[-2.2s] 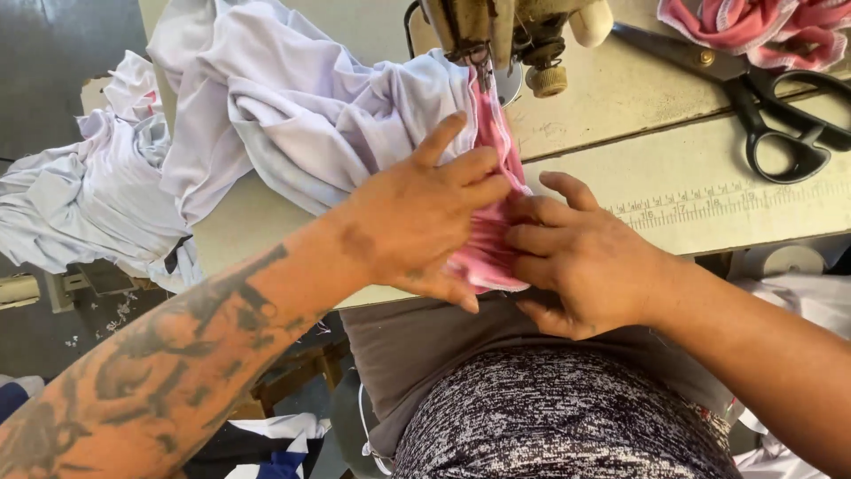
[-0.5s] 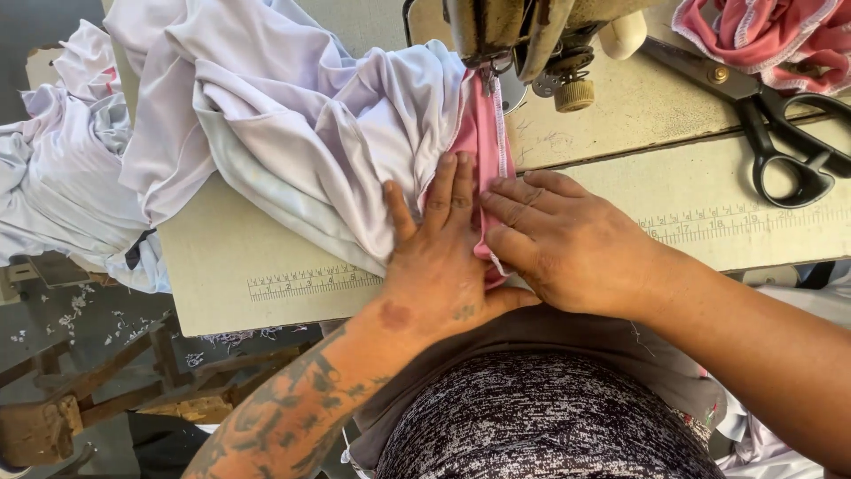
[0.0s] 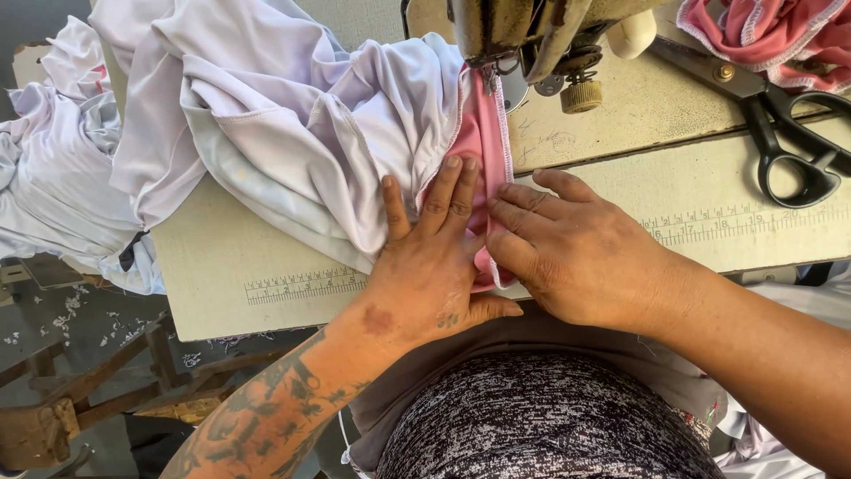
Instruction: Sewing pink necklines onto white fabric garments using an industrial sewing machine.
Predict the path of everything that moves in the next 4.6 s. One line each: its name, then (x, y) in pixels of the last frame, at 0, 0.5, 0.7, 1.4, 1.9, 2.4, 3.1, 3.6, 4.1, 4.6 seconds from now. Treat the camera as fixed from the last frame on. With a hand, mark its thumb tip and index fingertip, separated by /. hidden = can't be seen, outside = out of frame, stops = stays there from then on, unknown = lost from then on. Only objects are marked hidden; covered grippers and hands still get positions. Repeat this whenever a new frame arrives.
white garment with pink neckline: (312, 133) (306, 130) (306, 131) (319, 149) (311, 175) (355, 219) (325, 226) (365, 227) (316, 180) (321, 180)
left hand: (525, 312)/(499, 196) (474, 201)/(470, 189) (473, 166)/(477, 144) (253, 102)/(239, 94) (393, 226)/(412, 208) (290, 308)/(266, 267) (253, 302)/(130, 317) (352, 420)/(264, 420) (443, 239)/(415, 232) (469, 176)/(471, 176)
right hand: (499, 271)/(496, 236) (509, 281)/(493, 236) (511, 271)/(494, 235) (496, 182)/(483, 159) (503, 168)/(477, 144) (521, 156)/(476, 130) (479, 170)/(473, 150) (458, 234)/(454, 210) (532, 288)/(510, 267) (528, 266)/(500, 250)

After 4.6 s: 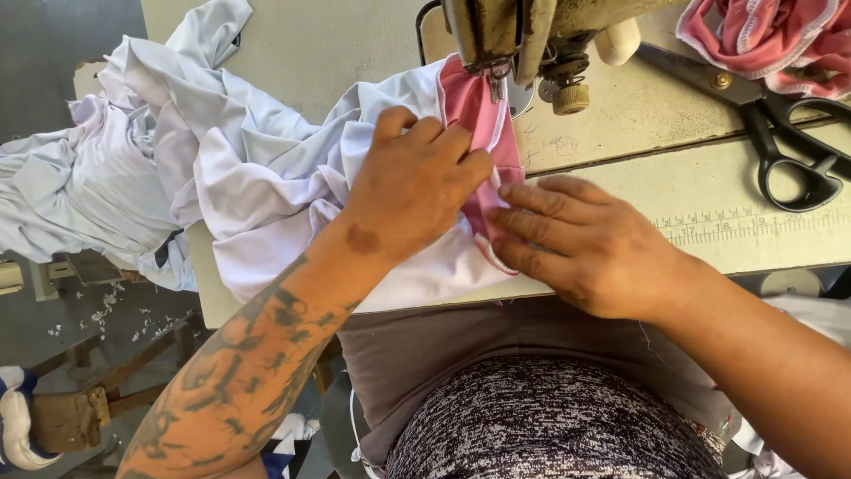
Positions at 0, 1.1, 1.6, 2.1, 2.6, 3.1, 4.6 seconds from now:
white garment with pink neckline: (332, 180) (328, 175) (318, 154) (323, 157) (324, 152) (318, 140) (382, 171)
left hand: (470, 178)/(473, 179) (486, 174)/(507, 155) (471, 210)/(463, 192) (473, 201)/(462, 166) (480, 188)/(468, 144) (501, 151)/(492, 101) (435, 380)/(351, 392)
right hand: (520, 261)/(495, 246) (524, 274)/(509, 270) (515, 247)/(501, 236) (522, 254)/(501, 235) (516, 246)/(503, 232) (514, 213)/(501, 208) (466, 221)/(462, 168)

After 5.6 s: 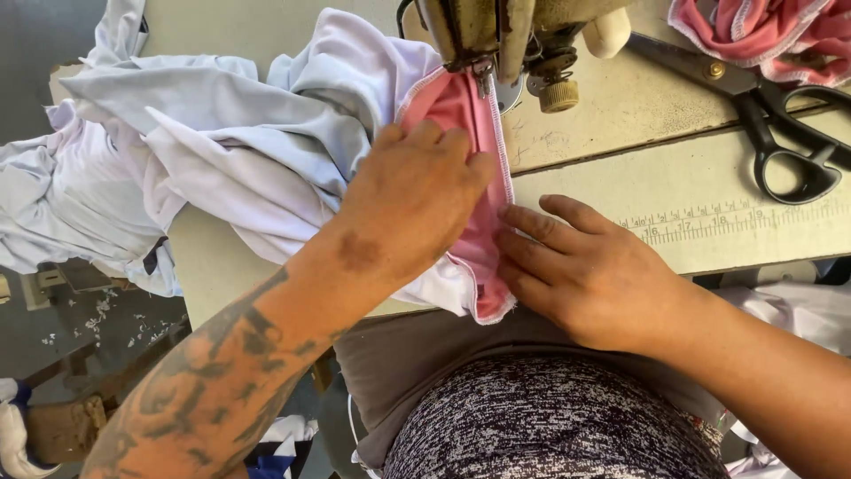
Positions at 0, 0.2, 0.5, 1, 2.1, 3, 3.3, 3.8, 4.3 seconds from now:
white garment with pink neckline: (319, 153) (321, 153) (320, 158) (319, 154) (271, 111) (322, 169) (317, 148) (309, 144) (306, 138)
left hand: (455, 202)/(463, 192) (471, 184)/(470, 201) (472, 207)/(464, 184) (465, 201)/(447, 175) (447, 73)/(435, 65) (490, 375)/(446, 381) (450, 193)/(439, 201) (465, 184)/(460, 182) (455, 197)/(444, 183)
right hand: (511, 283)/(511, 265) (507, 265)/(498, 255) (514, 278)/(497, 259) (513, 277)/(496, 256) (487, 160)/(474, 145) (501, 251)/(480, 230) (510, 250)/(498, 240) (514, 248)/(495, 234) (503, 246)/(491, 230)

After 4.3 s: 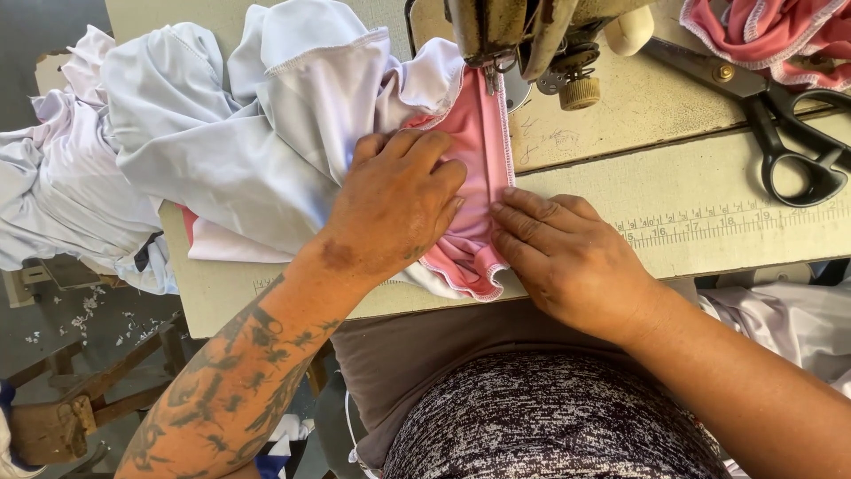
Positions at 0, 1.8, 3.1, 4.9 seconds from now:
white garment with pink neckline: (306, 140) (318, 173) (290, 146) (240, 135)
left hand: (454, 200)/(444, 186) (502, 376)/(470, 371) (491, 156)/(486, 106) (344, 62)/(306, 23)
right hand: (503, 250)/(491, 234) (504, 254)/(487, 235) (496, 220)/(498, 223) (561, 299)/(536, 225)

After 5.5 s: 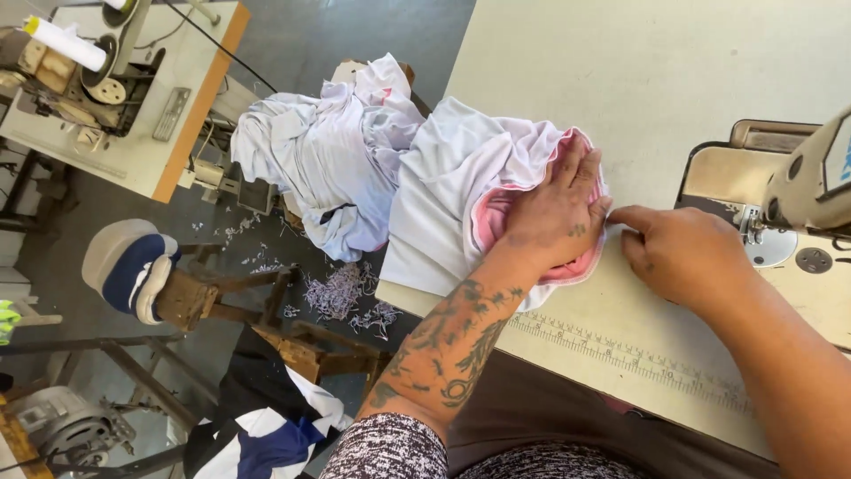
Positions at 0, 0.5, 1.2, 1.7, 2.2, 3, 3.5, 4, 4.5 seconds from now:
white garment with pink neckline: (479, 200) (471, 199) (502, 211) (534, 223) (505, 232) (525, 224) (544, 193) (547, 193) (515, 225)
left hand: (608, 195)/(592, 148) (568, 197)/(582, 166) unknown
right hand: (635, 233)/(614, 219) (705, 315)/(702, 303) unknown

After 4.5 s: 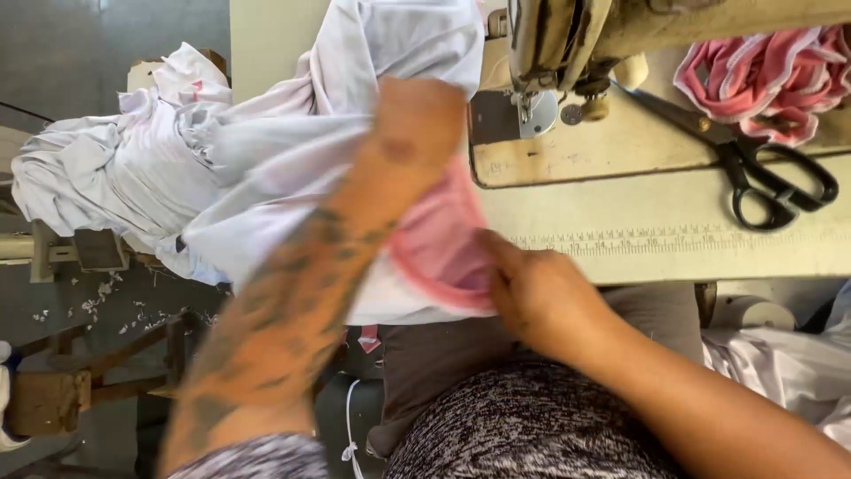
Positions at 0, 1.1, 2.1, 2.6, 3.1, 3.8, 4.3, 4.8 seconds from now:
white garment with pink neckline: (339, 180) (373, 167) (377, 143) (370, 155) (364, 158) (372, 133) (375, 114) (392, 148)
left hand: (426, 116)/(436, 124) (540, 160)/(522, 89) (547, 147)/(527, 108) (561, 159)/(540, 88) (558, 146)/(530, 101) (545, 159)/(548, 76) (511, 137)/(499, 132) (454, 175)/(428, 187)
right hand: (490, 278)/(474, 236) (546, 169)/(536, 133) unknown

